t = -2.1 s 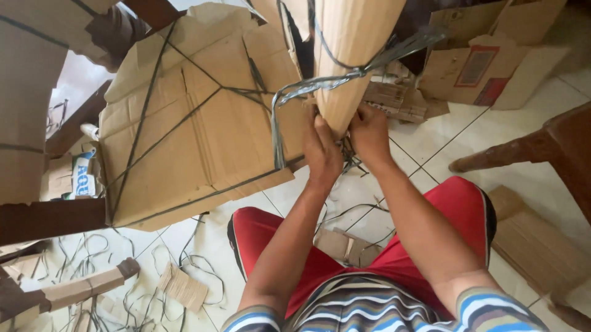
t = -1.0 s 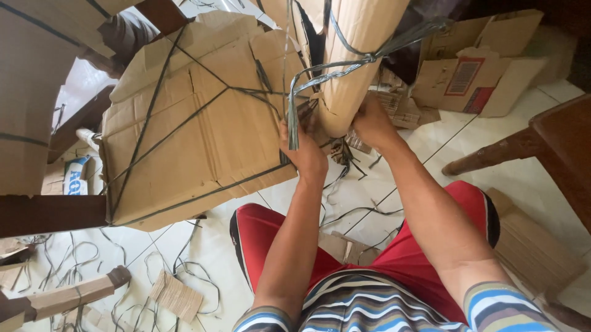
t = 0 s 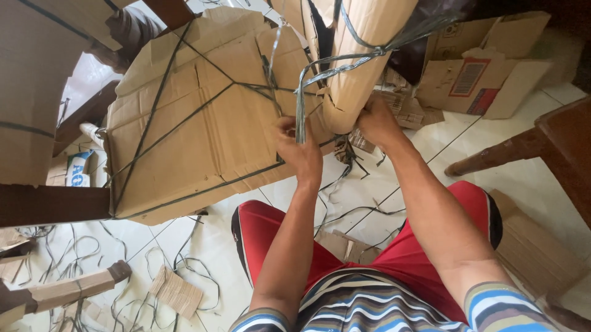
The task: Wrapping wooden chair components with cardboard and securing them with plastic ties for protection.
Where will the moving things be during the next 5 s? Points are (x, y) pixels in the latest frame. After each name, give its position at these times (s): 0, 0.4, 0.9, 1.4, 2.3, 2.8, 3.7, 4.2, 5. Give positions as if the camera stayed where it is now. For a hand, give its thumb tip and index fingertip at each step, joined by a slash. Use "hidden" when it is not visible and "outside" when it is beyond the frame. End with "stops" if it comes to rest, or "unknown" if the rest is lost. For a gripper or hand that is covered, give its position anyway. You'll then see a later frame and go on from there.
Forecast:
long grey plastic tie: (309, 109) (317, 96) (316, 102) (336, 128) (331, 137) (347, 139) (347, 125) (344, 136) (344, 130)
left hand: (306, 114)/(295, 126) (313, 103)/(306, 100) (298, 102)/(312, 100) (332, 138)/(341, 132) (332, 156)/(347, 161) (357, 154)/(371, 164) (338, 154)/(339, 147) (335, 131)/(346, 143) (343, 136)/(350, 148)
right hand: (357, 97)/(350, 101) (356, 78)/(350, 82) (362, 86)/(357, 89) (365, 146)/(357, 156) (380, 146)/(370, 150) (366, 177)/(354, 181) (359, 128)/(357, 134) (338, 174)/(337, 178) (356, 130)/(353, 136)

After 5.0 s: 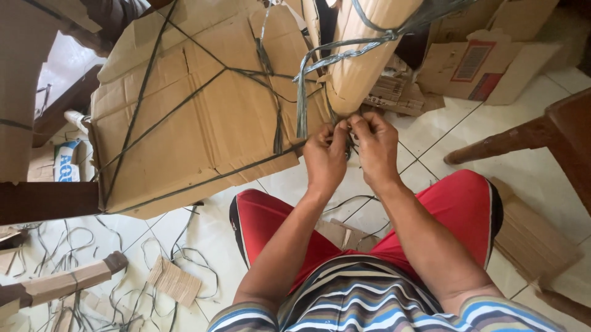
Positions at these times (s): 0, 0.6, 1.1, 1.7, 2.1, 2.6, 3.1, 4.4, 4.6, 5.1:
left hand: (339, 124)/(346, 136) (351, 124)/(342, 112) (352, 133)/(349, 138) (328, 120)/(323, 133) (349, 124)/(353, 132) (358, 130)/(359, 138) (348, 121)/(350, 126) (348, 115)/(349, 121) stops
right hand: (353, 118)/(349, 124) (371, 115)/(360, 124) (374, 115)/(367, 121) (398, 80)/(402, 103) (382, 134)/(373, 144) (346, 123)/(349, 123) (353, 137)/(352, 137) (367, 130)/(364, 129) (365, 123)/(359, 124) (361, 113)/(363, 110)

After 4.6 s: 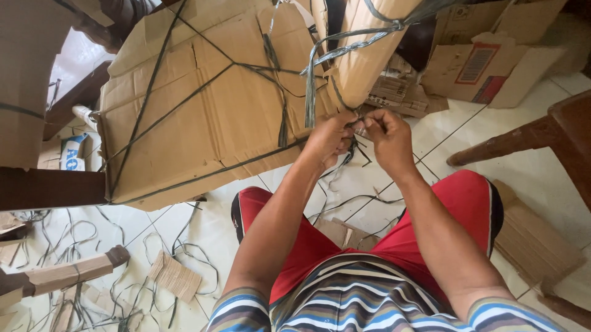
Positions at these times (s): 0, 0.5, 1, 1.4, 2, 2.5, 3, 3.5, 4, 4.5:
left hand: (356, 114)/(356, 122) (353, 117)/(355, 119) (350, 117)/(353, 118) (350, 118)/(356, 115) (352, 119)/(357, 116) (353, 120)/(356, 116) (351, 124)/(353, 117) (349, 124)/(352, 126) (342, 125)/(347, 128) (339, 137)/(340, 129)
right hand: (370, 122)/(364, 122) (366, 111)/(368, 108) (361, 116)/(357, 116) (365, 118)/(362, 114) (364, 119)/(362, 117) (368, 120)/(366, 117) (362, 113)/(361, 119) (366, 108)/(363, 116) (373, 102)/(374, 108) (357, 108)/(377, 88)

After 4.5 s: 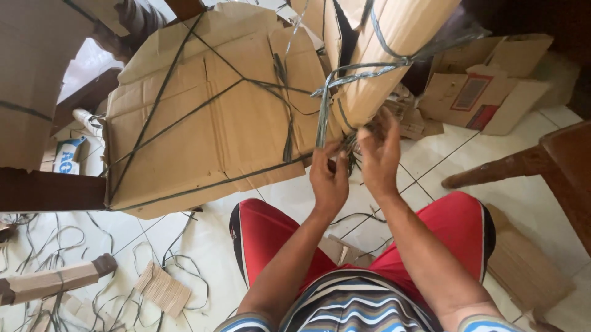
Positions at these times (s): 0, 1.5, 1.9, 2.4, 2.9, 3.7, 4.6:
left hand: (340, 151)/(342, 144) (260, 240)/(254, 228) (278, 308)/(265, 283) outside outside outside outside
right hand: (359, 124)/(378, 107) (440, 215)/(451, 204) (447, 281)/(448, 266) outside outside outside outside

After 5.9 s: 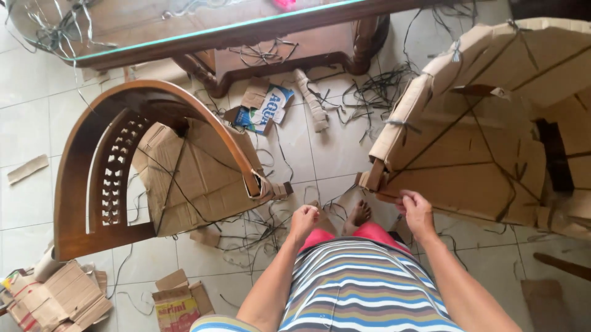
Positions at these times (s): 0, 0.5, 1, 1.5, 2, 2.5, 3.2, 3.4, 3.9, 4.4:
pink utility knife: (284, 4) (284, 4) (284, 4) outside (326, 49) (360, 76) (365, 80) (381, 85) (411, 139) (450, 206)
short grey plastic tie: hidden hidden outside outside outside outside outside outside (391, 110) (433, 238)
left hand: (316, 210)/(319, 212) (313, 138)/(316, 139) (282, 7)/(268, 10) (269, 7)/outside (314, 47)/(316, 38) outside outside outside (385, 148)/(382, 148) (401, 237)/(402, 235)
right hand: (404, 197)/(400, 192) (399, 143)/(403, 142) (407, 128)/(411, 120) (334, 44)/(334, 36) (316, 36)/(312, 42) (345, 70)/(343, 74) (352, 73)/(350, 77) (359, 76)/(357, 85) (407, 123)/(384, 124) (446, 197)/(429, 189)

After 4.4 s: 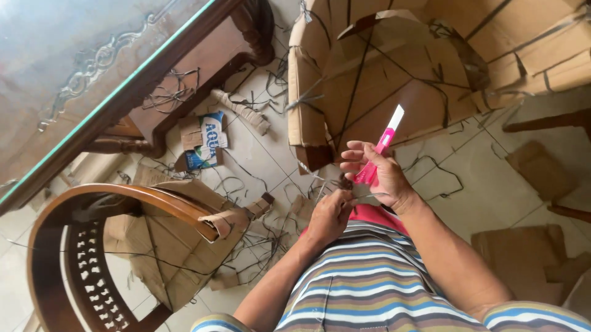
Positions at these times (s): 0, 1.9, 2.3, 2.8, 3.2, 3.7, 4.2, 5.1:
pink utility knife: (380, 148) hidden hidden hidden hidden hidden (384, 125) (384, 125)
small ribbed cardboard piece: hidden (310, 208) (310, 208) (310, 208) (310, 209) (313, 197) (326, 186) (312, 183)
folded brown cardboard piece: hidden (378, 168) (378, 168) (378, 168) (369, 170) (356, 181) (350, 193) (319, 186)
short grey plastic tie: (362, 196) (322, 182) (323, 179) hidden hidden hidden hidden hidden
left hand: (351, 201)/(350, 199) (316, 179)/(313, 180) (320, 176)/(318, 178) (304, 194)/(302, 193) (308, 207)/(304, 223) (310, 199)/(306, 201) (321, 190)/(317, 184) (311, 187)/(306, 186)
right hand: (366, 144)/(352, 144) (391, 124)/(390, 122) (405, 147)/(409, 144) (382, 170)/(397, 160) (379, 167)/(389, 163) (370, 172)/(371, 167) (367, 177)/(367, 174) (333, 169)/(333, 160)

